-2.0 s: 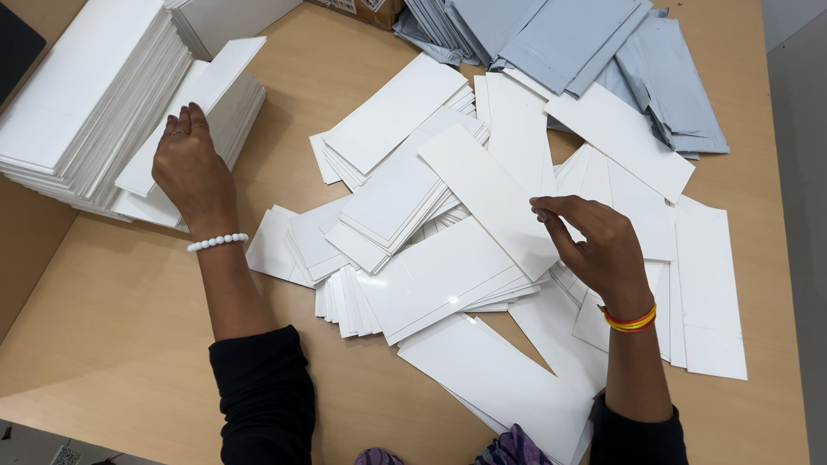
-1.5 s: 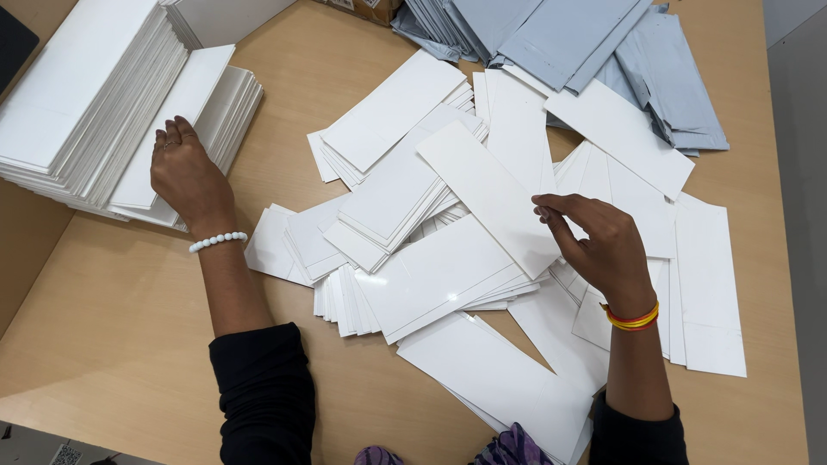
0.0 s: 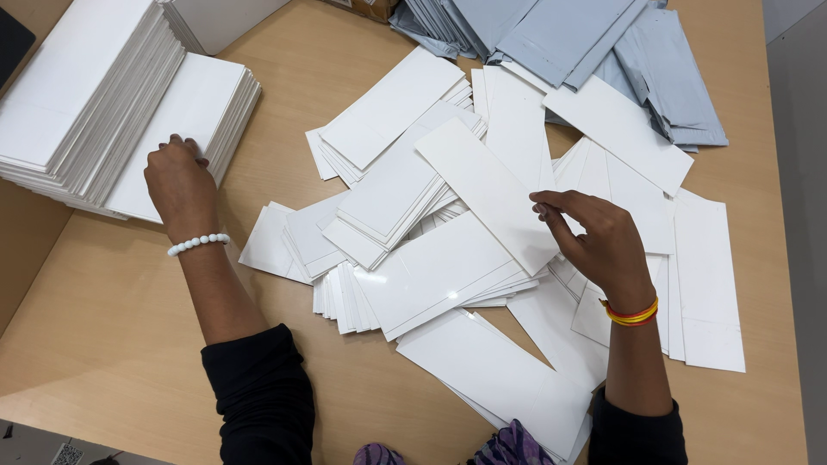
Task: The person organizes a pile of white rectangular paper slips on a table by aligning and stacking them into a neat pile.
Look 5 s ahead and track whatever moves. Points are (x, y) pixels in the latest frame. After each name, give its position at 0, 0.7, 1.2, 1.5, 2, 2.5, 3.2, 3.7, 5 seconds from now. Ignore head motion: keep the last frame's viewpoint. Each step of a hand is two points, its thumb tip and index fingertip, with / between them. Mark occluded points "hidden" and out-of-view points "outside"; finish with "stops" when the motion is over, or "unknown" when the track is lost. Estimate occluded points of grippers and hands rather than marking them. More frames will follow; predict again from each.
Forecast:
white paper slip bundle: (486, 195) (486, 195) (497, 185) (538, 140) (555, 108) (613, 116) (611, 117) (573, 119) (463, 222)
glossy white paper slips: (437, 273) (437, 273) (437, 273) (451, 267) (459, 268) (496, 278) (450, 216) (467, 239) (467, 239)
left hand: (189, 159)/(191, 156) (371, 168)/(342, 135) (434, 243)/(420, 179) (467, 299)/(471, 212) (459, 304)/(501, 229) (490, 337)/(528, 253) (442, 254)/(465, 201) (397, 203)/(423, 158) (421, 271)/(432, 191)
right hand: (542, 209)/(534, 197) (502, 256)/(539, 196) (515, 245)/(547, 181) (543, 216)/(592, 157) (558, 211)/(604, 149) (599, 198)/(648, 142) (598, 204)/(640, 149) (575, 224)/(614, 157) (516, 269)/(498, 203)

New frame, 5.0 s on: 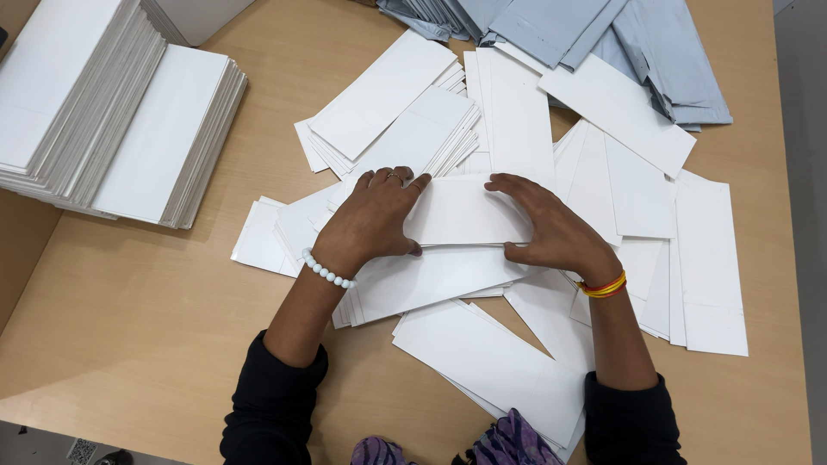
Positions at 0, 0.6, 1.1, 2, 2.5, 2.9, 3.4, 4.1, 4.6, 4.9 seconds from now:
white paper slip bundle: (455, 209) (456, 208) (456, 209) (454, 212) (453, 213) (456, 207) (479, 193) (478, 183) (473, 185) (463, 186)
left hand: (414, 260)/(424, 178) (405, 249)/(422, 173) (400, 249)/(422, 172) (397, 255)/(423, 175) (399, 254)/(423, 175) (413, 240)/(417, 189) (417, 190)/(411, 182) (401, 177)/(413, 168) (398, 178)/(417, 158) (431, 187)/(452, 164)
right hand: (511, 255)/(491, 188) (502, 250)/(495, 184) (498, 245)/(495, 186) (495, 250)/(494, 188) (495, 250)/(491, 192) (511, 232)/(501, 192) (534, 202)/(537, 188) (539, 189)/(543, 171) (540, 187)/(541, 176) (534, 188)/(533, 178)

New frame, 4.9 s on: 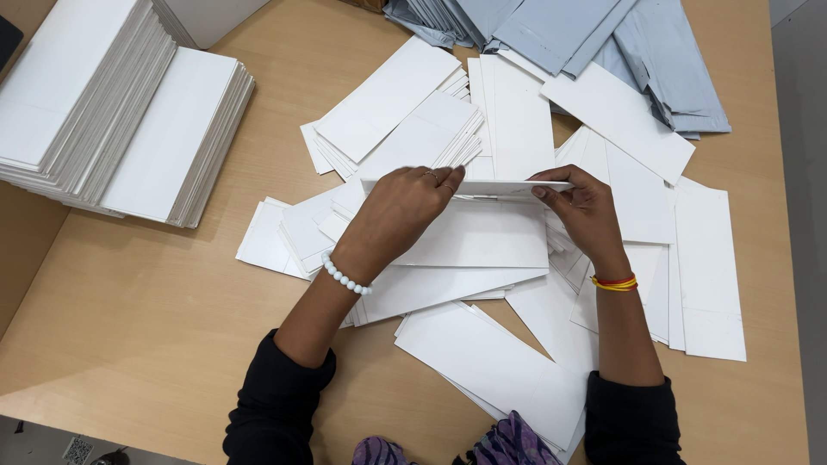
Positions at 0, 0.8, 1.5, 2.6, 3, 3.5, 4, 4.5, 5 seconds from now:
white paper slip bundle: (467, 187) (189, 99) (163, 121) (164, 131) stops
glossy white paper slips: (454, 234) (454, 234) (454, 234) (454, 234) (454, 234) (439, 230) (458, 212) (473, 188) (467, 188)
left hand: (434, 189)/(455, 166) (184, 128)/(176, 93) (182, 153)/(173, 131) (178, 160)/(186, 161) (282, 142)/(264, 108) (395, 233)/(404, 170) (391, 220)/(405, 170) (394, 177)/(413, 158) (381, 177)/(410, 160)
right hand: (536, 191)/(535, 181) (493, 207)/(493, 185) (493, 208)/(492, 192) unknown

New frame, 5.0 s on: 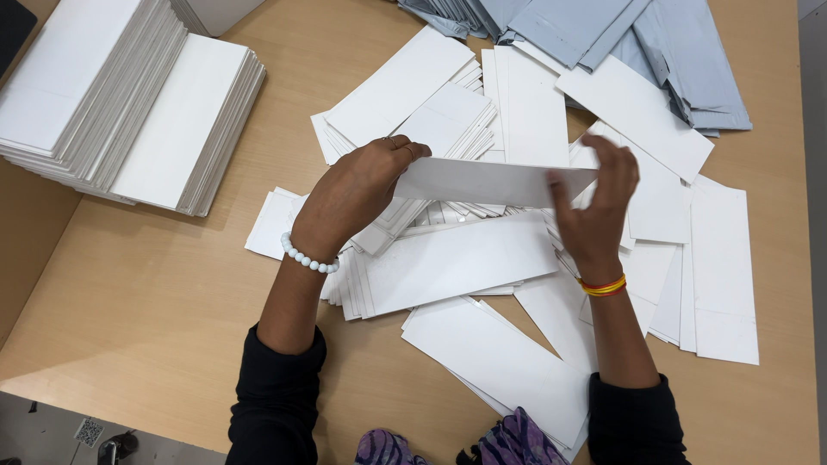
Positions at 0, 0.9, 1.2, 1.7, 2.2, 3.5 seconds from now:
glossy white paper slips: (481, 182) (473, 184) (471, 179) (463, 177) (461, 184) (177, 110)
left hand: (392, 169)/(423, 152) (401, 170)/(438, 154) (397, 169)/(435, 154) (392, 166)/(427, 154) (434, 186)/(455, 163) (200, 142)/(196, 130)
right hand: (548, 175)/(582, 139) (588, 162)/(569, 140) (564, 164)/(554, 161) (533, 185)/(528, 175) (530, 191)/(519, 183) (530, 182)/(547, 146)

